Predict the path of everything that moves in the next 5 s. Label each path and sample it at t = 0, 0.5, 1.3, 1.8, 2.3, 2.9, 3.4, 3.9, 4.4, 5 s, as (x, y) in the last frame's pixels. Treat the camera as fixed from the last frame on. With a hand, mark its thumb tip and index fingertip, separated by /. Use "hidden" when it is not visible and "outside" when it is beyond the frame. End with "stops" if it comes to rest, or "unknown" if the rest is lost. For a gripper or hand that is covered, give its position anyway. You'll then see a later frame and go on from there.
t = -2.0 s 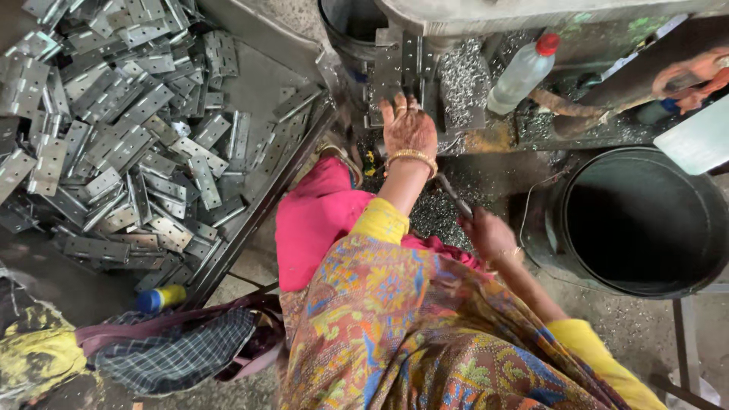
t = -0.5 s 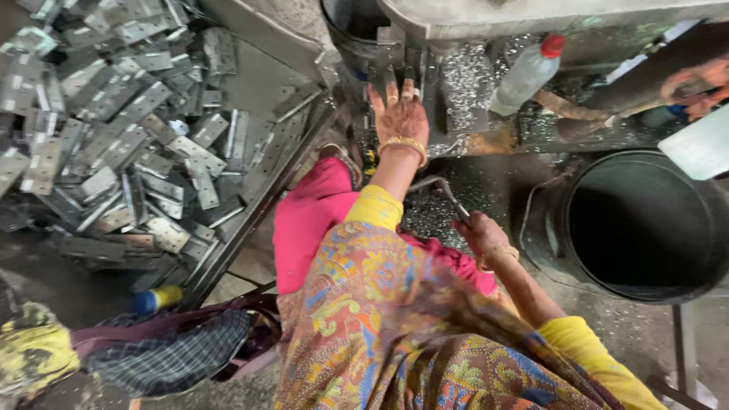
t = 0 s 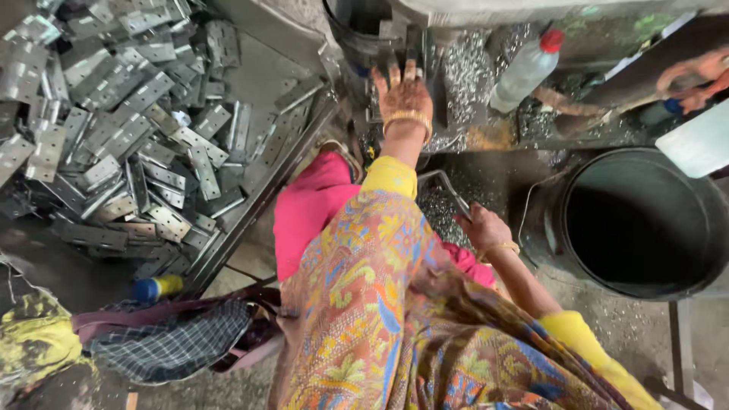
bent metal lever handle: (452, 192) (455, 177) (452, 194) (454, 186) (456, 185) (455, 189) (454, 184) (452, 188) (451, 184) (451, 192)
left hand: (418, 93)/(417, 79) (437, 101)/(439, 86) (413, 114)/(406, 104) (412, 116)/(408, 99) (415, 118)/(412, 99) (414, 121)/(412, 110) (409, 110)/(406, 98) (410, 106)/(408, 94) stops
right hand: (454, 216)/(471, 215) (459, 194)/(479, 180) (452, 214)/(472, 217) (457, 205)/(477, 208) (459, 203)/(475, 208) (460, 212)/(474, 214) (455, 202)/(475, 207) (456, 210)/(471, 217) (453, 205)/(476, 208) (455, 214)/(467, 206)

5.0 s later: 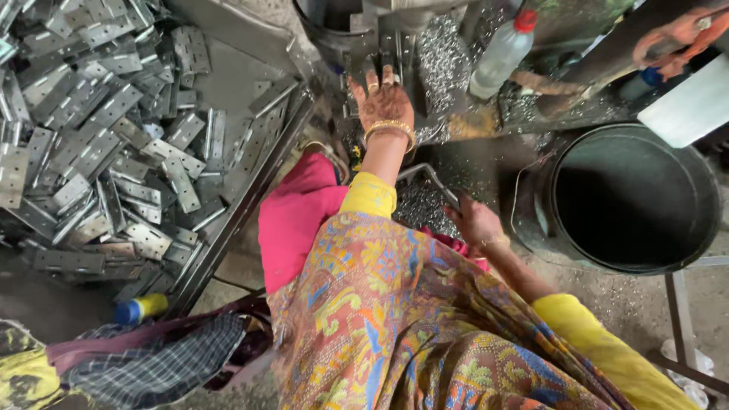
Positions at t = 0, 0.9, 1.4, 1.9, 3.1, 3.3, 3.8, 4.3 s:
bent metal lever handle: (441, 187) (444, 183) (442, 186) (447, 196) (436, 152) (441, 147) (439, 154) (468, 157)
small stack of steel hinges: (273, 97) (273, 97) (273, 97) (273, 97) (273, 97) (273, 97) (285, 127) (384, 142)
left hand: (395, 98)/(392, 84) (399, 86)/(395, 73) (397, 87)/(393, 81) (402, 80)/(402, 63) (274, 130)/(269, 116) (278, 135)/(271, 119) (295, 140)/(273, 121) (388, 141)/(385, 124)
right hand: (446, 208)/(458, 200) (445, 206)/(469, 204) (450, 211)/(472, 206) (448, 221)/(464, 218) (442, 163)/(455, 145) (465, 155)/(476, 139) (471, 150)/(476, 153) (405, 182)/(418, 139)

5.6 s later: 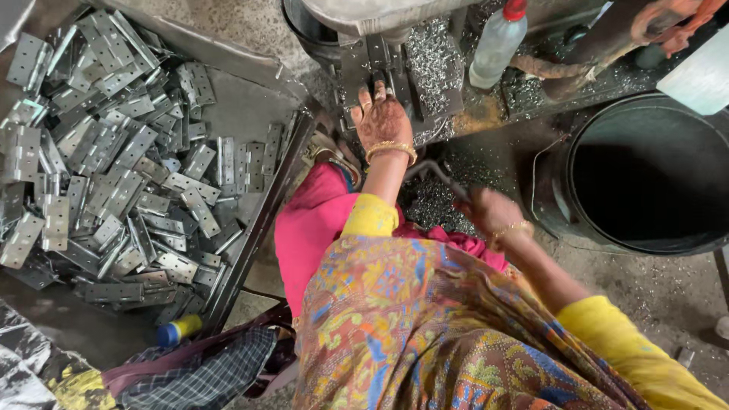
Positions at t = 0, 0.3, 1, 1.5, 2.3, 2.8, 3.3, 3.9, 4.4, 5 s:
bent metal lever handle: (448, 181) (446, 181) (447, 193) (441, 189) (442, 169) (440, 184) (438, 180) (442, 196) (440, 196) (452, 192)
left hand: (390, 108)/(387, 97) (391, 116)/(385, 102) (388, 111)/(383, 94) (387, 93)/(384, 80) (398, 132)/(393, 120) (389, 129)/(384, 119) (383, 127)/(383, 123) (383, 112)/(375, 96) (386, 104)/(377, 89) (251, 187)/(229, 175)
right hand: (454, 205)/(468, 202) (457, 202)/(476, 203) (450, 214)/(467, 215) (451, 213)/(467, 213) (452, 195)/(469, 166) (450, 208)/(468, 209) (448, 199)/(468, 202) (446, 217)/(466, 221) (447, 218)/(464, 219) (460, 218)/(477, 216)

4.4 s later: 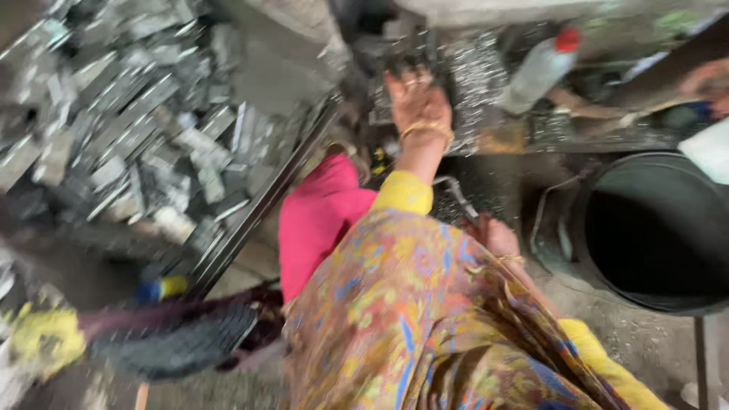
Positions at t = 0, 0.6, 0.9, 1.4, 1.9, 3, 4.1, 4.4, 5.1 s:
bent metal lever handle: (461, 198) (473, 197) (475, 199) (473, 194) (485, 194) (473, 192) (467, 197) (468, 183) (477, 166)
bunch of steel hinges: (243, 129) (257, 126) (260, 120) (226, 120) (398, 113) (440, 83) hidden hidden hidden
dark steel hinge: (426, 56) (448, 53) (448, 53) (448, 53) (448, 53) (448, 53) hidden hidden hidden
left hand: (433, 94)/(426, 77) (279, 149)/(260, 132) (283, 140)/(267, 126) (263, 143)/(245, 127) (412, 132)/(423, 115) (438, 114)/(434, 99) (438, 83)/(434, 63) (443, 119)/(430, 100) (438, 130)/(435, 118)
right hand: (464, 221)/(480, 226) (477, 224)/(493, 225) (478, 225)/(494, 227) (479, 226)/(496, 222) (488, 220)/(505, 216) (473, 214)/(491, 218) (471, 219)/(481, 220) (488, 205)/(509, 180) (490, 167)/(507, 155)

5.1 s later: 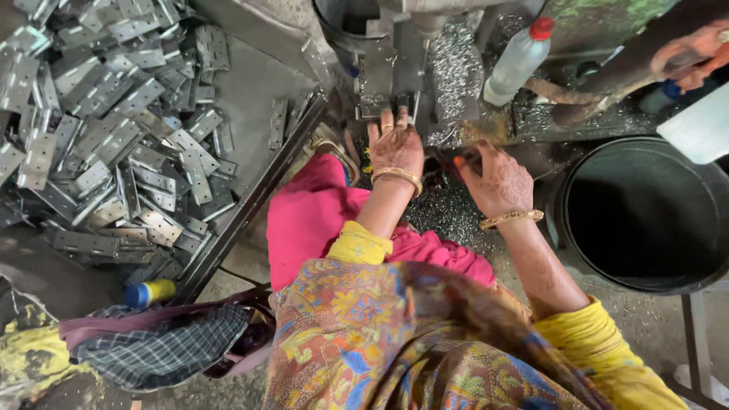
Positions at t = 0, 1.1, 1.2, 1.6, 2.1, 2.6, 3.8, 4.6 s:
bent metal lever handle: (448, 163) (444, 194) (446, 194) (444, 194) (442, 197) (440, 166) (442, 171) (442, 190)
steel hinge with holes: (277, 123) (277, 123) (277, 123) (277, 123) (277, 123) (275, 106) (400, 107) hidden
left hand: (410, 129)/(407, 119) (404, 105)/(401, 91) (403, 111)/(401, 94) (402, 106)/(398, 86) (406, 112)/(402, 95) (290, 114)/(287, 114) (408, 134)/(402, 119) (406, 113)/(402, 103)
right hand: (460, 163)/(476, 152) (445, 210)/(461, 217) (445, 211)/(461, 216) (442, 216)/(459, 222) (442, 218)/(460, 223) (468, 166)/(478, 166) (459, 191)/(469, 175) (447, 209)/(465, 215)

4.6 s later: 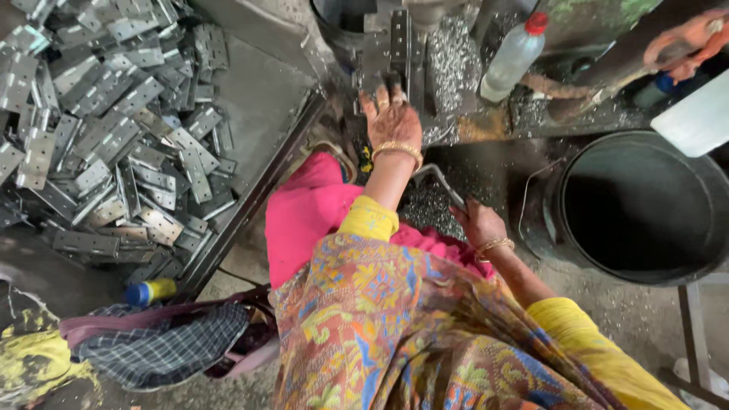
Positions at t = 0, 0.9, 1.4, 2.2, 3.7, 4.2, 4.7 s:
bent metal lever handle: (447, 187) (449, 192) (449, 183) (450, 167) (449, 190) (444, 189) (450, 191)
dark steel hinge: hidden hidden hidden hidden (412, 68) (395, 64) (382, 70)
left hand: (411, 109)/(406, 99) (411, 111)/(408, 89) (421, 105)/(409, 93) (425, 126)/(414, 113) (403, 102)/(402, 85) (396, 101)/(393, 73) (302, 119)/(299, 104)
right hand: (452, 205)/(470, 211) (452, 214)/(470, 219) (457, 200)/(476, 196) (453, 182)/(474, 161) (452, 211)/(464, 212) (456, 209)/(466, 212) (458, 218)/(473, 213)

